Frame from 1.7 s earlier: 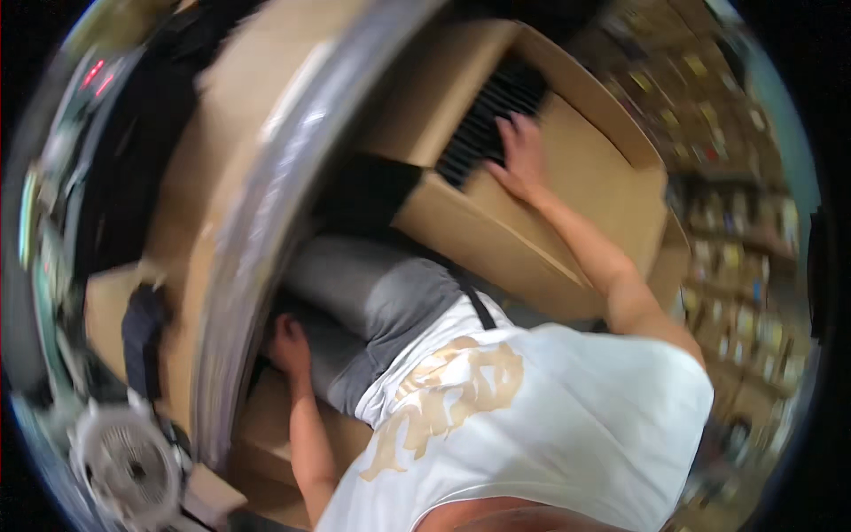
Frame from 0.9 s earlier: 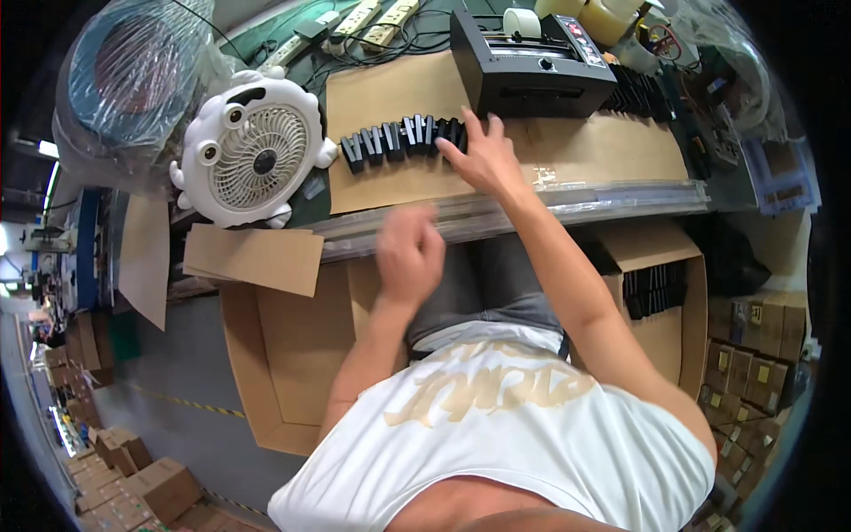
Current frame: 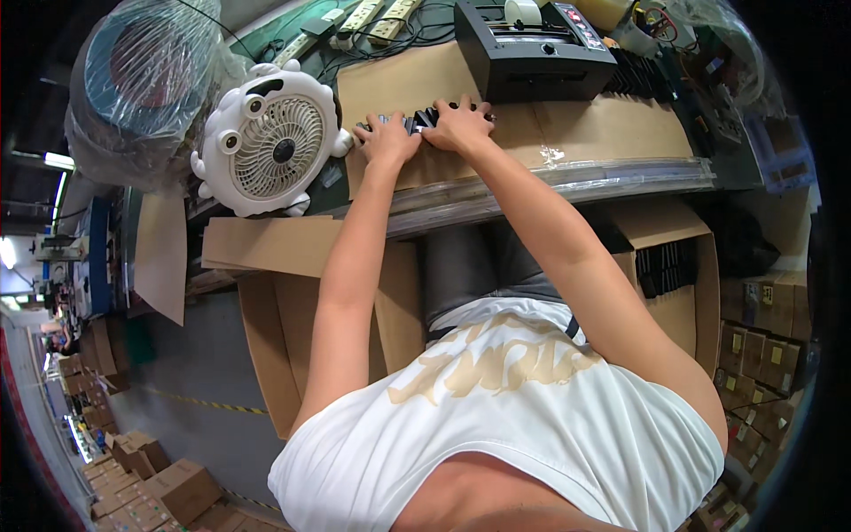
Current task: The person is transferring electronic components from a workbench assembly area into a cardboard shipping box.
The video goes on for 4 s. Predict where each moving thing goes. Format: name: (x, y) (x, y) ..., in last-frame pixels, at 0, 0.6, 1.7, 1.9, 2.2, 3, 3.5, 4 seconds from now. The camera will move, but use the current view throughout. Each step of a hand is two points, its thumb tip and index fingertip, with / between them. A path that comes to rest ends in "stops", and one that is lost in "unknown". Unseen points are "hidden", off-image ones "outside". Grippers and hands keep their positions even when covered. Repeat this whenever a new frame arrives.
bunch of black electronic components: (383, 126) (390, 140) (661, 300) (663, 297) (636, 298) (639, 305) (627, 298) (631, 295)
bunch of black electronic components: (445, 118) (463, 138) (678, 309) (674, 307) (674, 303) (684, 306) stops
left hand: (417, 136)/(397, 119) (413, 152)/(395, 132) (652, 313)/(657, 290) (661, 311)/(653, 293) (635, 307)/(626, 285) (638, 307)/(631, 284) (567, 290)/(576, 275) (490, 278)/(494, 276)
right hand: (432, 131)/(442, 109) (451, 145)/(460, 125) (679, 303)/(682, 298) (675, 299)/(679, 294) (671, 300)/(679, 291) (658, 315)/(671, 301) (634, 314)/(640, 304) (640, 304)/(643, 291)

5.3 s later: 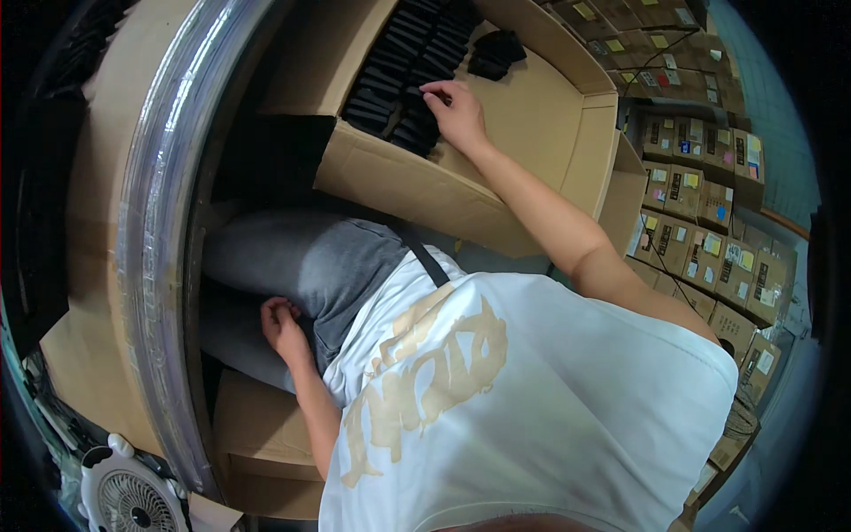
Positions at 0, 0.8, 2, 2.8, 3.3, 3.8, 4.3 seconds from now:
right hand: (427, 95)/(431, 95) (425, 130)/(436, 157) (430, 96)/(434, 97) (439, 91)/(444, 106) (432, 111)/(441, 130) (432, 108)/(437, 130) (445, 113)/(458, 139)

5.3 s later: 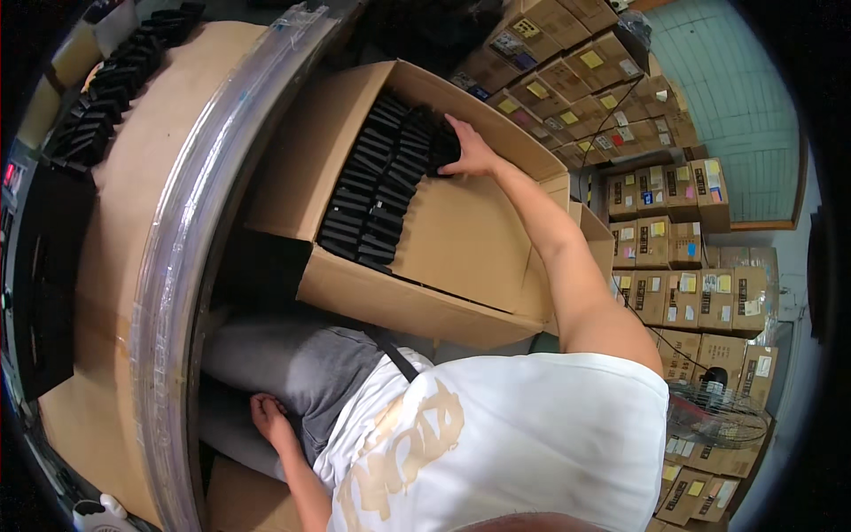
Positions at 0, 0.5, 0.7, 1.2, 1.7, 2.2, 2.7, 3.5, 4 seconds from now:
left hand: (268, 403)/(274, 402) (265, 402)/(271, 401) (269, 402)/(275, 400) (269, 399)/(275, 396) (281, 392)/(286, 390) (264, 396)/(270, 393) (265, 399)/(270, 396) (266, 396)/(271, 395) (265, 409)/(263, 402)
right hand: (443, 171)/(444, 119) (442, 160)/(440, 114) (439, 133)/(436, 105) (438, 122)/(432, 105) (447, 123)/(437, 106) (463, 134)/(472, 134) (452, 133)/(458, 132) (452, 128)/(462, 130) (358, 59)/(353, 39)

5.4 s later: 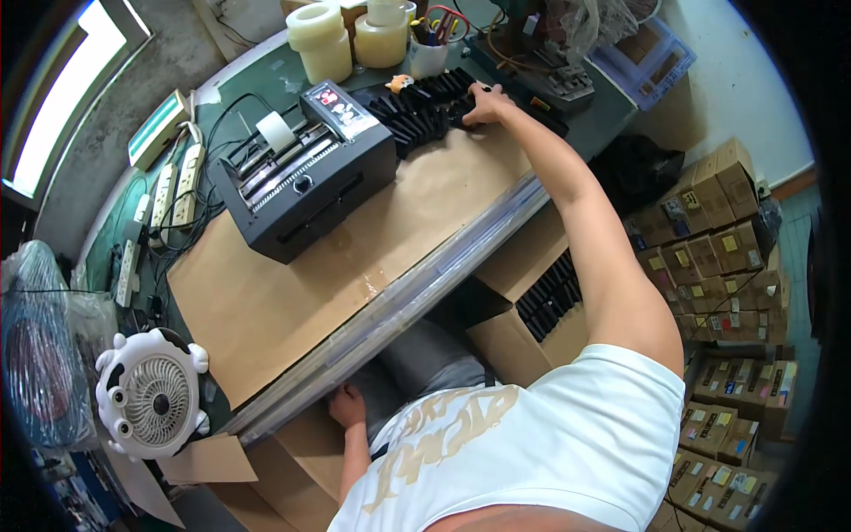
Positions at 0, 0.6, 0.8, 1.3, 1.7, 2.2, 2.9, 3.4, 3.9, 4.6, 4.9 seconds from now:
bunch of black electronic components: (472, 104) (473, 110) (504, 99) (582, 333) (573, 321) (570, 316) stops
bunch of black electronic components: (418, 128) (418, 128) (418, 128) (418, 128) (418, 128) (418, 128) (418, 128) (418, 128) (408, 133) (421, 147) (418, 145)
left hand: (348, 389)/(345, 385) (347, 391)/(344, 388) (346, 389)/(343, 388) (327, 382)/(323, 381) (324, 383)/(319, 382) (325, 383)/(320, 385) (335, 387)/(333, 390) (341, 383)/(338, 381) stops
right hand: (461, 122)/(472, 96) (462, 123)/(472, 98) (494, 116)/(502, 98) (576, 348)/(583, 323) (565, 340)/(568, 314) (554, 331)/(587, 316) (559, 325)/(581, 303) (425, 124)/(441, 102) (395, 136)/(400, 109) (422, 150)/(418, 126) (422, 150)/(421, 126)

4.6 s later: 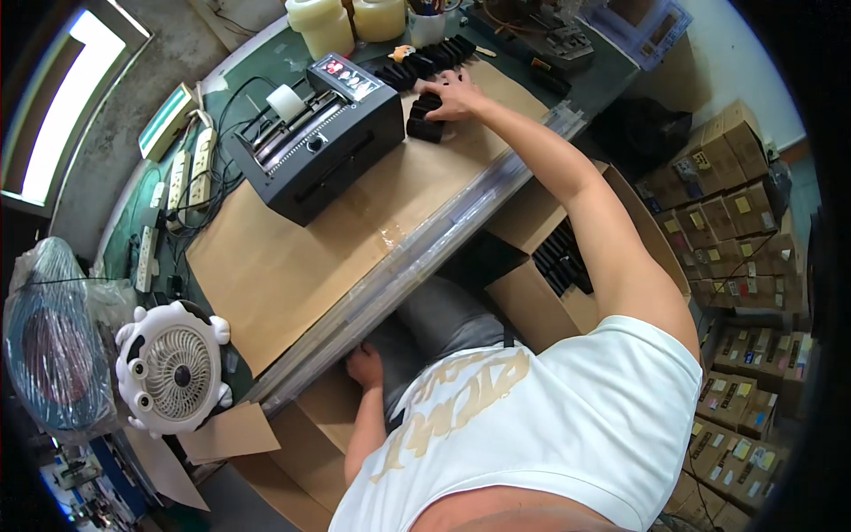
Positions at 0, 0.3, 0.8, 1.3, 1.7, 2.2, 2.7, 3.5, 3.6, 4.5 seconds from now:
bunch of black electronic components: (429, 109) (427, 107) (427, 104) (424, 108) (428, 107) (487, 82) (627, 298) (615, 296) (614, 295) (577, 310)
left hand: (365, 348)/(363, 348) (367, 347)/(365, 348) (363, 348)/(361, 348) (366, 346)/(364, 347) (366, 347)/(363, 346) (365, 347)/(361, 347) (346, 344)/(341, 342) stops
right hand: (432, 114)/(426, 92) (431, 114)/(429, 92) (426, 112)/(424, 87) (424, 115)/(425, 91) (426, 114)/(430, 92) (469, 72)/(467, 65) (620, 301)/(624, 282) (603, 318)/(610, 292) (603, 320)/(613, 295) (575, 326)/(580, 299)

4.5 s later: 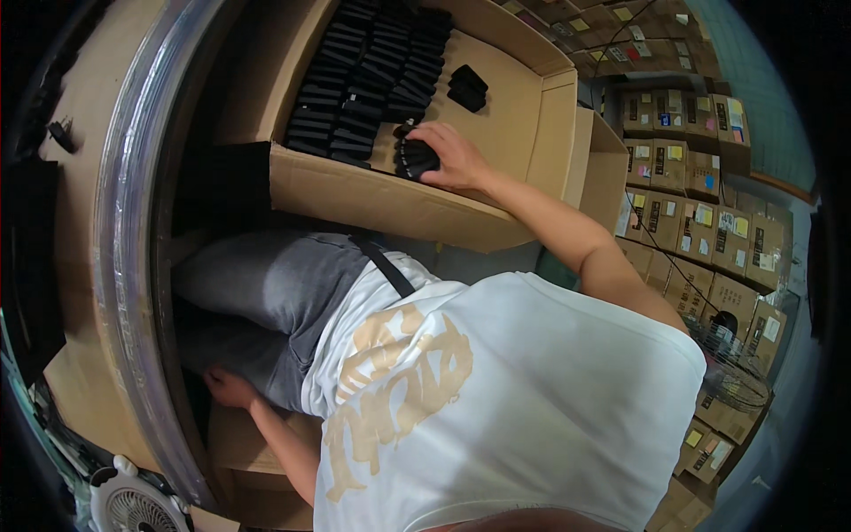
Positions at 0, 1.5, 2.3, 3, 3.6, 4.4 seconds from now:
bunch of black electronic components: (415, 153) (400, 143) (399, 146) (399, 146) (399, 146) hidden
small stack of black components: (467, 88) (467, 88) (466, 89) (465, 90) (473, 44) hidden
left hand: (210, 369)/(214, 365) (212, 375)/(214, 372) (212, 373)/(215, 368) (208, 377)/(209, 376) (214, 372)/(215, 371) (228, 358)/(229, 353)
right hand: (426, 172)/(411, 137) (380, 165)/(389, 154) (474, 102)/(481, 94) (473, 101)/(481, 96) (474, 56)/(483, 42) (103, 85)/(107, 69)

